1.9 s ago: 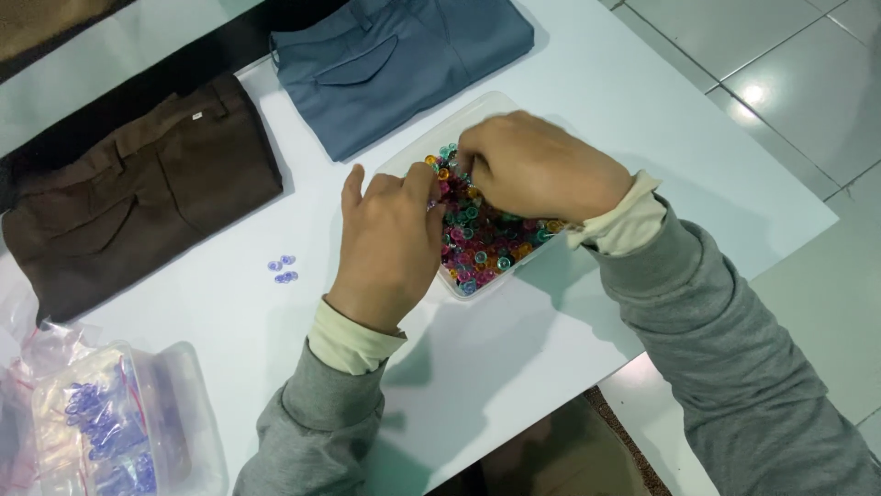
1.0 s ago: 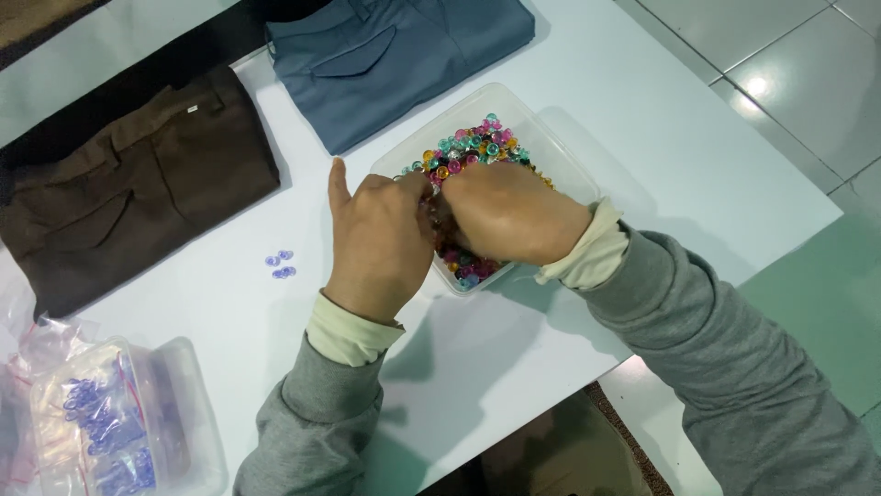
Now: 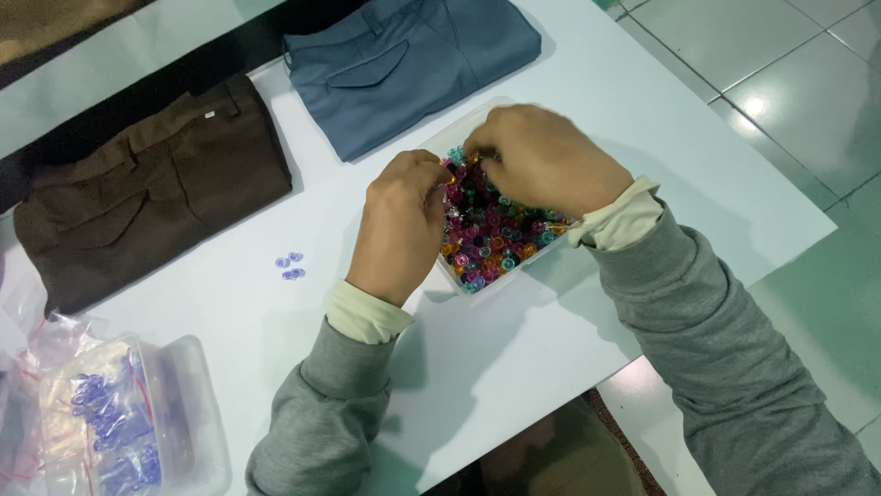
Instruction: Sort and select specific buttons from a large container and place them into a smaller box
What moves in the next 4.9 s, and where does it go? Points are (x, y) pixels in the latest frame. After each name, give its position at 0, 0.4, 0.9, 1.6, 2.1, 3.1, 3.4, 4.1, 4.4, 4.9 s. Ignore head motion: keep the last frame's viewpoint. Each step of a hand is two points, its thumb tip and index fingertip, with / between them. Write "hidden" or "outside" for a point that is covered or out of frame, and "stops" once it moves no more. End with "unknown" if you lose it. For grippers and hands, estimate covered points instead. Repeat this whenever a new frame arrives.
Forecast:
translucent purple button: hidden hidden hidden hidden (412, 164) hidden hidden hidden (280, 301) (271, 297)
left hand: (435, 185)/(450, 177) (444, 194)/(461, 180) (413, 188)/(428, 174) (429, 196)/(443, 185) (410, 172)/(427, 148) (282, 310)/(269, 306) (279, 310)/(268, 298) (287, 306)/(279, 297) (277, 308)/(268, 296) (277, 305)/(272, 289)
right hand: (483, 161)/(472, 154) (513, 161)/(491, 168) (503, 195)/(485, 194) (481, 177)/(471, 174) (470, 143)/(459, 136) (317, 295)/(289, 288) (290, 307)/(278, 298) (296, 298)/(289, 287) (295, 296)/(284, 283) (298, 289)/(291, 282)

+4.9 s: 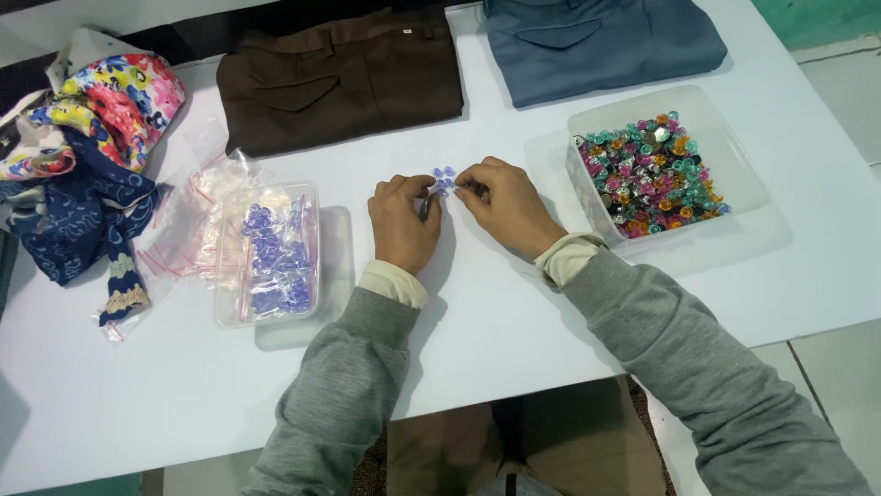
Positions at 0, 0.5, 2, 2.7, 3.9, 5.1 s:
translucent purple button: (434, 192) (440, 192) (467, 181) stops
translucent purple button: (452, 189) (452, 189) (479, 180) stops
left hand: (433, 201)/(434, 187) (433, 203)/(435, 191) (612, 177)/(615, 182) (603, 170)/(613, 158) (596, 164)/(610, 152) (627, 115)/(629, 108)
right hand: (464, 191)/(458, 184) (465, 190)/(454, 186) (684, 184)/(659, 194) (755, 130)/(713, 123) (695, 148)/(678, 139) (681, 183)/(630, 177)

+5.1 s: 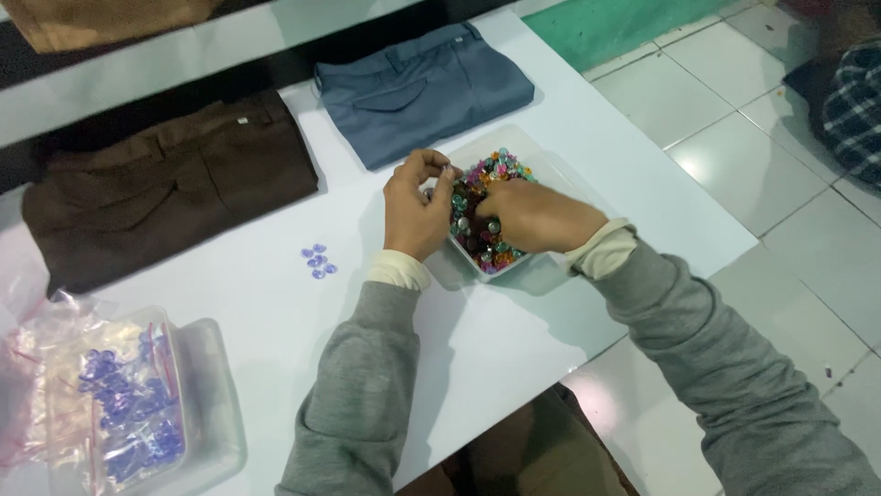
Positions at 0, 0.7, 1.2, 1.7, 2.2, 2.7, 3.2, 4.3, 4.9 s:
translucent purple button: (449, 169) (436, 185) hidden hidden hidden hidden hidden hidden hidden
left hand: (449, 172)/(449, 166) (450, 180)/(450, 172) (453, 188)/(453, 181) (447, 177)/(449, 171) (452, 177)/(450, 169) (455, 182)/(455, 176) (457, 219)/(458, 215) (471, 232)/(474, 216) (465, 220)/(467, 215)
right hand: (516, 218)/(477, 220) (519, 204)/(482, 204) (528, 162)/(507, 164) (520, 204)/(486, 213) (516, 171)/(503, 169) (512, 193)/(465, 191) (544, 205)/(505, 229) (519, 207)/(496, 190) (505, 210)/(492, 194)

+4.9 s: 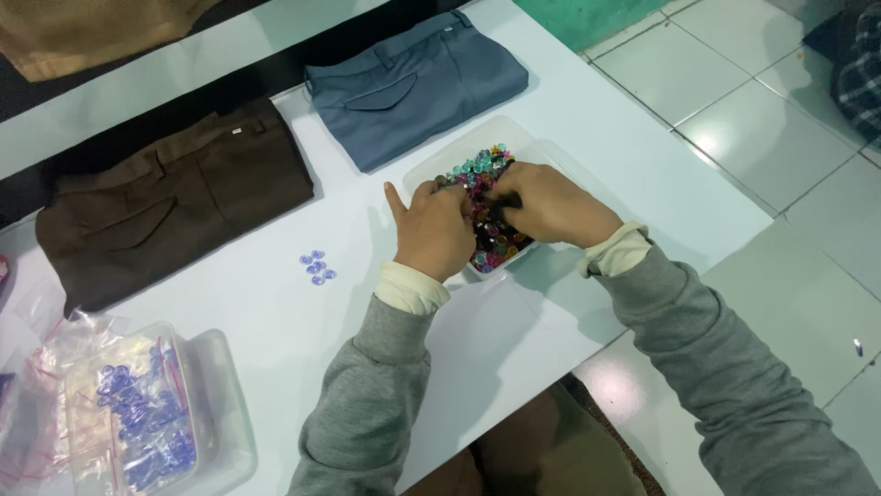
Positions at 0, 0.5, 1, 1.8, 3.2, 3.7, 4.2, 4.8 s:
translucent purple button: hidden hidden (433, 183) (398, 253) (317, 294) stops
left hand: (460, 224)/(463, 219) (463, 213)/(467, 208) (431, 186)/(428, 178) (398, 267)/(391, 256) (311, 309)/(311, 299) (310, 306)/(309, 298) (304, 297)/(303, 292) (299, 293)/(297, 286)
right hand: (501, 212)/(488, 195) (492, 195)/(491, 203) (484, 202)/(483, 195) (488, 187)/(475, 176) (329, 303)/(323, 294) (321, 305)/(319, 294) (326, 309)/(326, 294) (335, 305)/(335, 294)

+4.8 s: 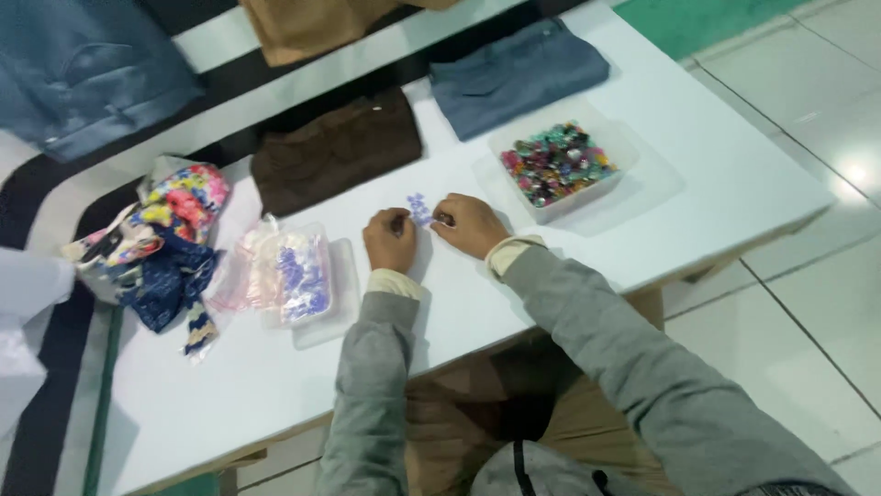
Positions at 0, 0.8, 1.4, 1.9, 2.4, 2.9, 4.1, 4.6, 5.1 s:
small clear zip bag: (198, 351) (198, 351) (198, 351) (198, 351) (198, 351) (198, 351) (182, 368) (290, 249) (388, 165)
left hand: (408, 221)/(408, 215) (415, 228)/(415, 220) (409, 220)/(407, 209) (410, 220)/(406, 200) (409, 226)/(395, 198) (414, 239)/(402, 216) (191, 382)/(185, 388) (302, 225)/(294, 225) (387, 189)/(383, 189)
right hand: (433, 226)/(434, 219) (436, 224)/(432, 216) (429, 210)/(423, 198) (424, 203)/(418, 197) (423, 203)/(410, 187) (438, 211)/(426, 199) (443, 232)/(435, 226) (409, 182)/(401, 176) (393, 170)/(394, 170)

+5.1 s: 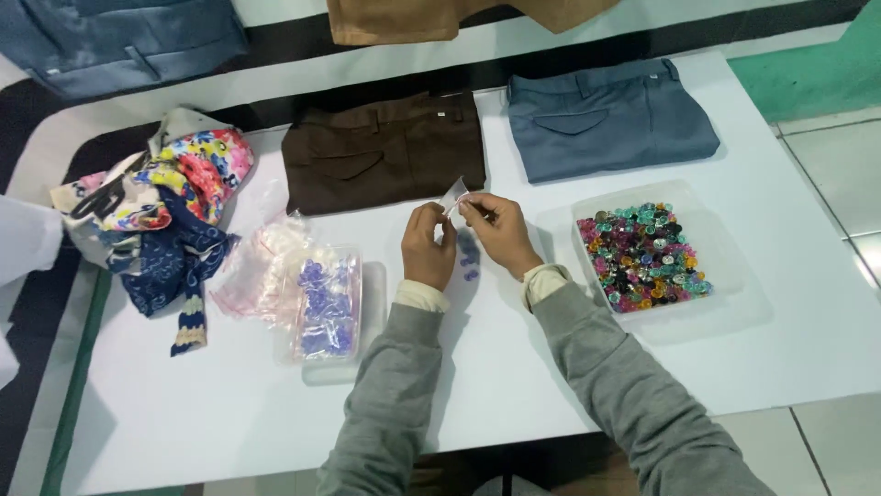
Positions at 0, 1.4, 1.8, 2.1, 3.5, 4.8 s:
small clear zip bag: (454, 197) (458, 198) (460, 216) (461, 218) (458, 222) (449, 222)
left hand: (445, 220)/(442, 224) (455, 221)/(453, 224) (456, 240)/(457, 185) (466, 246)/(464, 199) (466, 234)/(456, 201) (457, 228)/(449, 197)
right hand: (458, 203)/(458, 201) (459, 207)/(461, 203) (461, 214)/(456, 212) (467, 214)/(457, 213) (469, 212)/(470, 200) (453, 221)/(453, 231)

